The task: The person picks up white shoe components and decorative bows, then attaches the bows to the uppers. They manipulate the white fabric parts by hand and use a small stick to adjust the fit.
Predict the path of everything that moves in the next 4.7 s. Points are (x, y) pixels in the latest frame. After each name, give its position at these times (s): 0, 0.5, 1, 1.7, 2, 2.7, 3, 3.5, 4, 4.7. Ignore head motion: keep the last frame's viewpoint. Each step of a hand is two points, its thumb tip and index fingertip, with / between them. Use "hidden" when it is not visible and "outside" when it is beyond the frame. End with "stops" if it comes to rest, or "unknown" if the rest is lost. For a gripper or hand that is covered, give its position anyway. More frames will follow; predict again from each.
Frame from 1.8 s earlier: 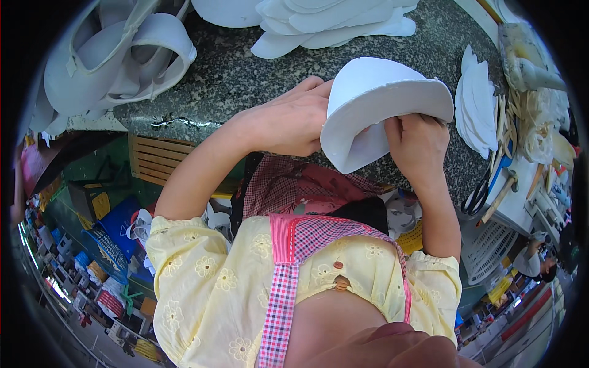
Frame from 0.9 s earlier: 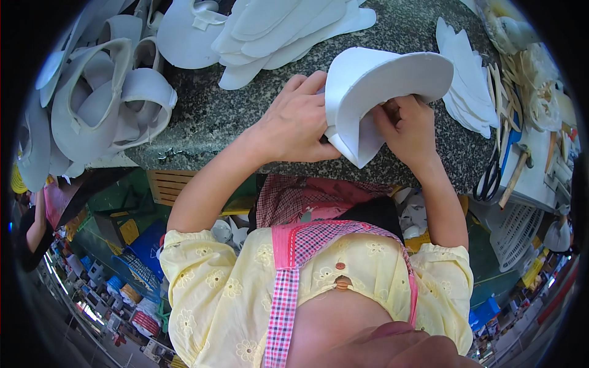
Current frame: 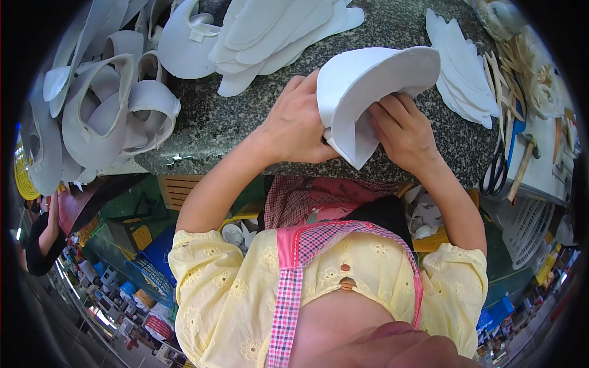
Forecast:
white shoe upper with a sparkly bow: (368, 99) (344, 113) (322, 99) (342, 121) (345, 102) (415, 112) (414, 117) (391, 126) (425, 121) (400, 136)
left hand: (340, 143)/(353, 108) (320, 147)/(330, 133) (323, 149)/(322, 133) (321, 157)/(334, 138) (328, 140)/(345, 116) (405, 161)/(405, 135) (396, 169)/(390, 144) (378, 169)/(366, 149) (374, 159)/(376, 138) (358, 171)/(366, 158)
right hand: (380, 124)/(370, 100) (377, 119)/(370, 100) (356, 159)/(360, 121) (363, 135)/(354, 123) (363, 128)/(353, 118) (445, 140)/(428, 97) (449, 148)/(434, 104) (436, 125)/(411, 88) (401, 141)/(419, 121) (407, 144)/(410, 99)

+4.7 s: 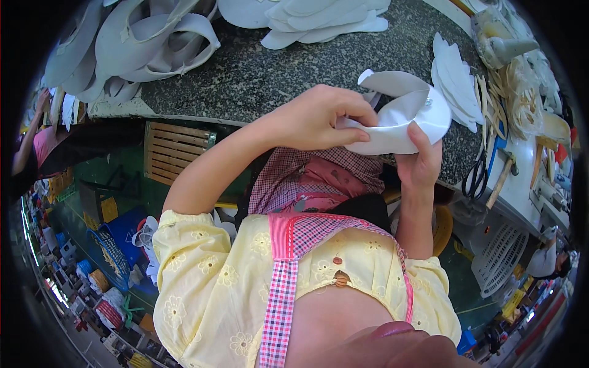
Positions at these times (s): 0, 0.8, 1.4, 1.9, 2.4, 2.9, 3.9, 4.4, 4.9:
white shoe upper with a sparkly bow: (403, 116) (402, 99) (402, 100) (405, 96) (398, 107) (396, 112) (391, 119) (405, 100) (379, 70)
left hand: (366, 138)/(374, 128) (378, 137)/(389, 124) (362, 125)/(375, 117) (376, 134)/(388, 121) (361, 134)/(379, 124) (368, 144)/(382, 128) (405, 100)/(398, 103) (398, 125)/(406, 98) (376, 126)/(395, 127)
right hand: (409, 124)/(412, 96) (413, 124)/(421, 100) (420, 128)/(420, 103) (424, 138)/(429, 106) (419, 130)/(409, 106) (421, 127)/(409, 104) (416, 127)/(417, 99) (421, 130)/(423, 100) (401, 144)/(415, 132)

